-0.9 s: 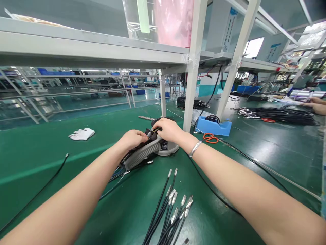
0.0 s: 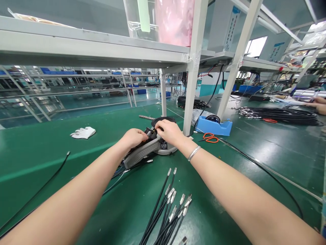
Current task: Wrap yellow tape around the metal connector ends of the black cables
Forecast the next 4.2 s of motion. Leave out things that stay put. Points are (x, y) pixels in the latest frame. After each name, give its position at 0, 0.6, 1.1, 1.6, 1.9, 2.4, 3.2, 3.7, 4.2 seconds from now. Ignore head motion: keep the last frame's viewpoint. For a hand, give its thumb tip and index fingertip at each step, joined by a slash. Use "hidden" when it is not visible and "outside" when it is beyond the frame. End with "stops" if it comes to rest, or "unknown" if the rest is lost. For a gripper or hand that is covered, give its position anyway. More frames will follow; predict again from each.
left hand: (149, 138)/(147, 140) (146, 138)/(145, 139) (123, 210)/(128, 204) (121, 234)/(126, 239) (124, 232)/(126, 238) (128, 229)/(129, 233) (127, 231)/(131, 232) stops
right hand: (159, 129)/(155, 130) (160, 129)/(156, 129) (180, 139)/(176, 137) (173, 156)/(175, 152) (173, 157)/(175, 154) (172, 154)/(175, 156) (175, 153)/(177, 153) stops

